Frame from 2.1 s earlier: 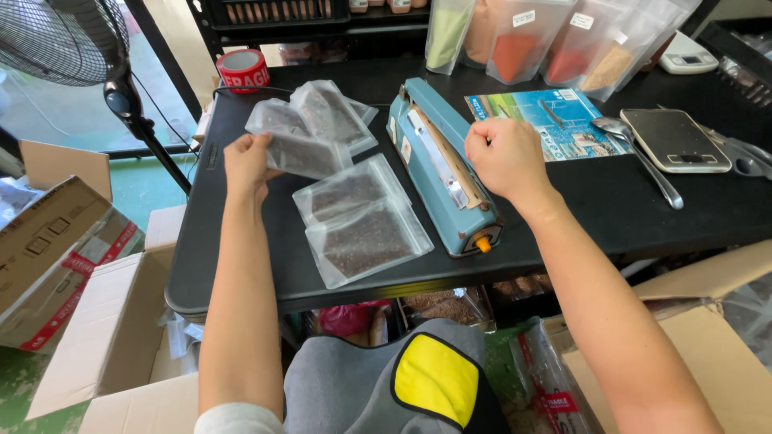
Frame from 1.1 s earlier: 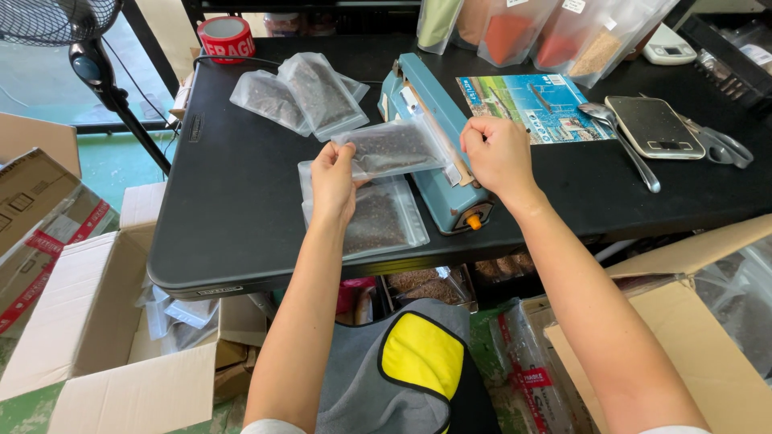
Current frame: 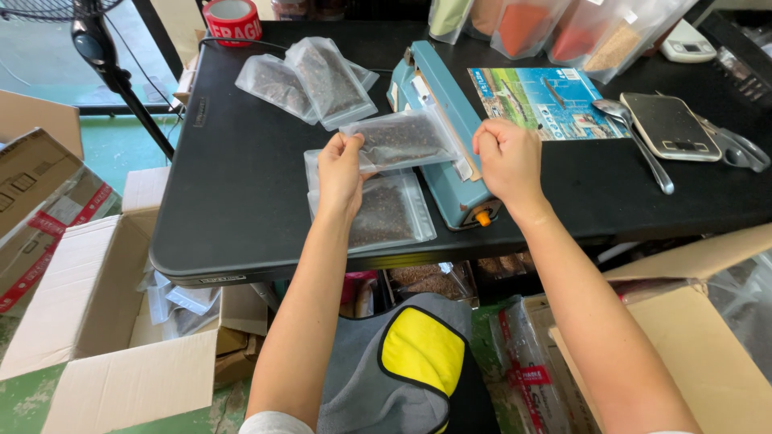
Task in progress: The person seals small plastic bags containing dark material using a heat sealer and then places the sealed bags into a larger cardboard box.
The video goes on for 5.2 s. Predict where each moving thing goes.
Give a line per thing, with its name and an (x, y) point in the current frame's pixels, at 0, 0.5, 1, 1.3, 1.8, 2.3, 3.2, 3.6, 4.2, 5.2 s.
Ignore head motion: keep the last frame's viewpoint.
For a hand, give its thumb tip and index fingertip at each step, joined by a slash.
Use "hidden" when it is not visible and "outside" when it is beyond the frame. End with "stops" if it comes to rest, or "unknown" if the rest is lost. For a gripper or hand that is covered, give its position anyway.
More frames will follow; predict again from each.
blue heat sealer lever: (450, 99) (450, 99) (452, 99) (458, 98) (462, 87) (462, 87) (462, 87) (462, 87) (462, 87) (445, 108)
small plastic bag of dark material: (398, 141) (398, 140) (402, 140) (385, 155) (342, 167) (111, 196) hidden hidden hidden hidden
stack of plastic bags of dark material: (384, 211) (384, 211) (384, 211) (384, 211) (327, 240) (104, 252) hidden hidden hidden hidden
small plastic bag of dark material: (328, 81) (328, 81) (328, 81) (328, 81) (328, 81) (328, 81) (328, 81) (319, 79) (302, 112) (397, 150)
small plastic bag of dark material: (276, 87) (276, 87) (276, 87) (276, 87) (276, 87) (276, 87) (276, 87) (276, 87) (277, 149) (263, 162)
small plastic bag of dark material: (362, 77) (362, 77) (362, 77) (362, 77) (362, 77) (362, 77) (362, 77) (357, 100) (349, 139) (301, 126)
left hand: (361, 137)/(357, 151) (360, 137)/(358, 149) (390, 140)/(362, 106) (365, 161)/(350, 123) (339, 192)/(308, 158) (99, 220)/(40, 206) (298, 167)/(283, 148) (310, 141)/(299, 113) (244, 108)/(213, 107) (348, 152)/(346, 149)
right hand: (485, 137)/(475, 154) (488, 139)/(476, 156) (490, 134)/(475, 152) (498, 114)/(475, 130) (351, 195)/(365, 157) (168, 235)/(172, 196) (291, 135)/(309, 97) (292, 86)/(324, 39) (282, 133)/(288, 89) (430, 94)/(437, 101)

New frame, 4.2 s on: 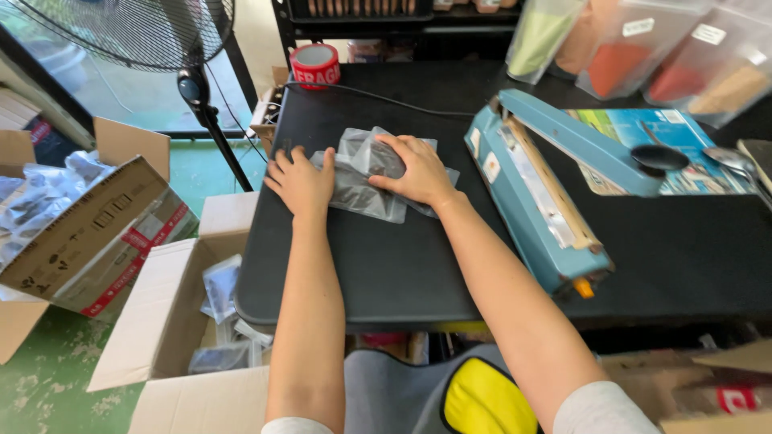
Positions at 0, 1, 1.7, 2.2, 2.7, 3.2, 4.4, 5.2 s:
blue heat sealer lever: (577, 139) (562, 171) (551, 174) (551, 173) (555, 174) (557, 172) (570, 170) (556, 170)
small plastic bag of dark material: (384, 157) (497, 214) (495, 226) (502, 236) (514, 244) (532, 267) (503, 368) (503, 368)
small plastic bag of dark material: (356, 193) (353, 217) (353, 217) (353, 217) (353, 217) (353, 217) (357, 204) (508, 230)
small plastic bag of dark material: (432, 187) (395, 182) stops
left hand: (330, 154)/(301, 153) (444, 212)/(439, 205) (445, 211)/(436, 206) (446, 212)/(440, 208) (448, 211)/(441, 206) (451, 211)/(444, 209) (301, 176)/(299, 185) (449, 221)/(446, 201)
right hand: (369, 182)/(377, 137) (564, 167)/(556, 165) (564, 174)/(556, 173) (564, 174)/(557, 173) (558, 184)/(565, 176) (557, 194)/(562, 177) (567, 163)/(563, 162) (566, 171)/(565, 174)

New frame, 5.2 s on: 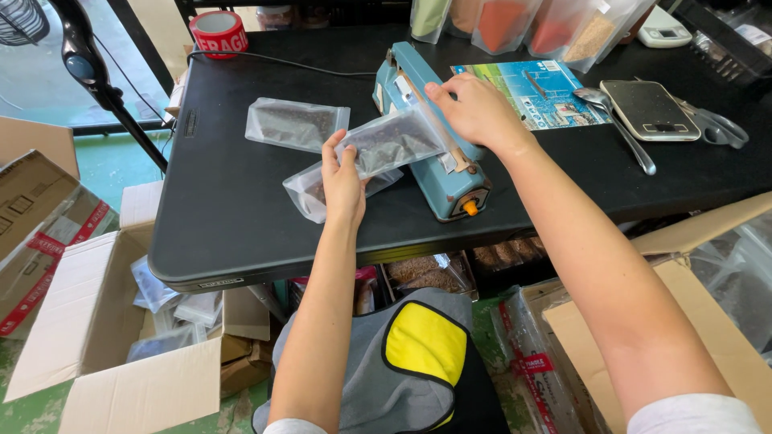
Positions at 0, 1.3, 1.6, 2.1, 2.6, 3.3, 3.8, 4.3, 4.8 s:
small plastic bag of dark material: (391, 142) (392, 142) (395, 141) (369, 154) (366, 173) stops
small plastic bag of dark material: (297, 124) (297, 124) (297, 124) (297, 124) (303, 116) (395, 132) (390, 135) stops
left hand: (349, 148)/(345, 131) (350, 150)/(346, 133) (352, 151)/(347, 137) (337, 152)/(319, 133) (260, 96)/(262, 110) (353, 123)/(339, 145) (348, 130)/(341, 148) (349, 132)/(341, 150) (354, 134)/(346, 151)
right hand: (430, 85)/(439, 95) (431, 107)/(447, 114) (439, 114)/(463, 152) (455, 57)/(483, 97) (436, 83)/(464, 110) (445, 66)/(483, 115) (448, 99)/(484, 131) (450, 103)/(484, 135) (454, 113)/(470, 148)

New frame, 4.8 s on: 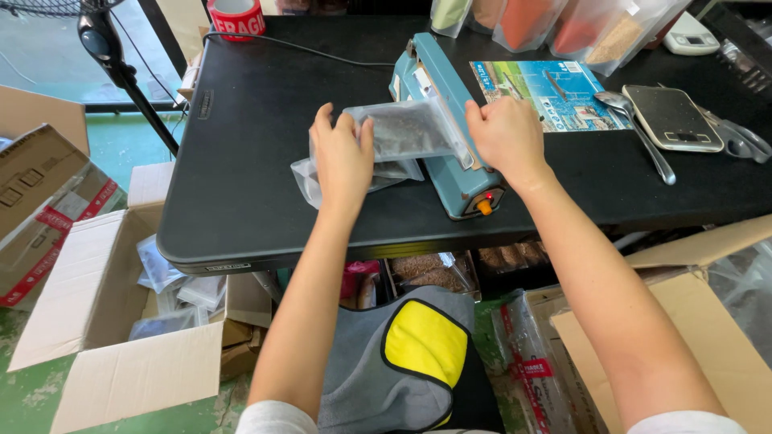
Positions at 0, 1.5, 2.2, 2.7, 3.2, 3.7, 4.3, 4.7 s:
blue heat sealer lever: (451, 90) (422, 67) (467, 66) stops
small plastic bag of dark material: (338, 183) (272, 198) (103, 309) hidden hidden hidden hidden hidden
small plastic bag of dark material: (381, 170) (283, 160) (108, 297) hidden hidden hidden hidden hidden
small plastic bag of dark material: (402, 130) (292, 136) (110, 285) hidden hidden hidden hidden hidden
bunch of plastic bags of dark material: hidden hidden hidden hidden hidden (755, 311) outside outside
left hand: (367, 123)/(357, 140) (244, 158)/(242, 169) (146, 200)/(152, 202) (347, 186)/(356, 180) (738, 281)/(733, 251) (733, 305)/(711, 298) outside/(737, 288) outside/(760, 331)
right hand: (469, 107)/(483, 143) (400, 71)/(417, 66) (208, 257)/(212, 212) (349, 212)/(335, 193) (729, 284)/(716, 259) outside outside outside

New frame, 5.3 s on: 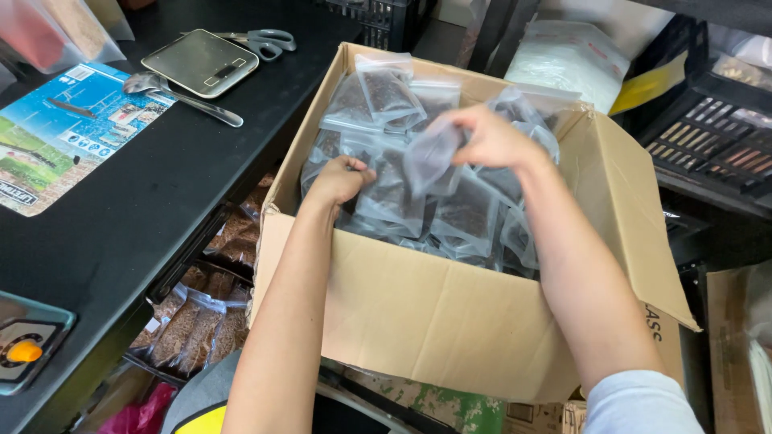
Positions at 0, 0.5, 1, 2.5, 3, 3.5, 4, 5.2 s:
bunch of plastic bags of dark material: (392, 190) (394, 182) (382, 181) outside outside outside outside hidden
left hand: (374, 176)/(365, 172) (396, 181)/(356, 164) (385, 174)/(350, 171) outside outside outside outside (393, 153)/(380, 142)
right hand: (442, 165)/(424, 132) (501, 140)/(527, 93) (467, 166)/(480, 170) outside/(24, 338) outside outside outside (432, 161)/(423, 110)

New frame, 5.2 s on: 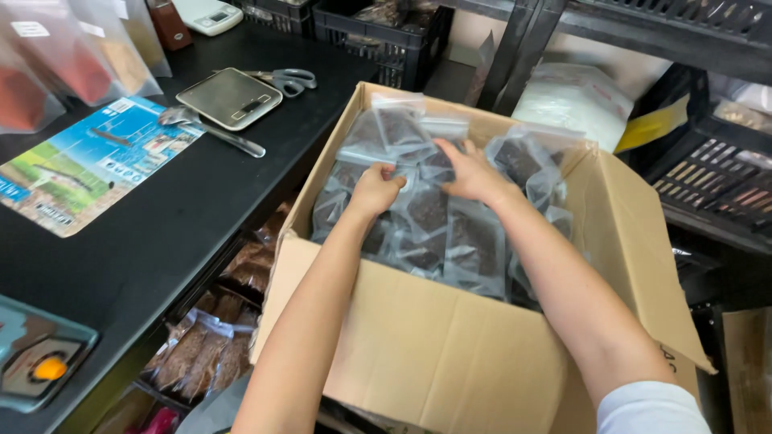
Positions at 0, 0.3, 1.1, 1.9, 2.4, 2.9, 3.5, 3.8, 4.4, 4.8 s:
bunch of plastic bags of dark material: (404, 130) (402, 130) (51, 322) outside outside hidden hidden hidden hidden hidden
small plastic bag of dark material: hidden hidden hidden hidden hidden (380, 138) (416, 131) (396, 160) (383, 158) (372, 146)
small plastic bag of dark material: hidden hidden hidden hidden hidden (357, 164) (357, 164) (357, 164) (349, 143) (340, 140)
left hand: (405, 179)/(393, 170) (398, 166)/(385, 164) (111, 328)/(102, 323) outside outside (372, 204)/(370, 193) (354, 197)/(335, 150) (375, 217)/(386, 169) (373, 171)/(316, 133) (365, 154)/(326, 114)
right hand: (442, 187)/(434, 140) (421, 150)/(403, 125) (87, 395)/(68, 387) outside outside (399, 175)/(397, 147) (438, 106)/(441, 108) (415, 142)/(420, 140) (384, 130)/(395, 118) (374, 102)/(392, 94)

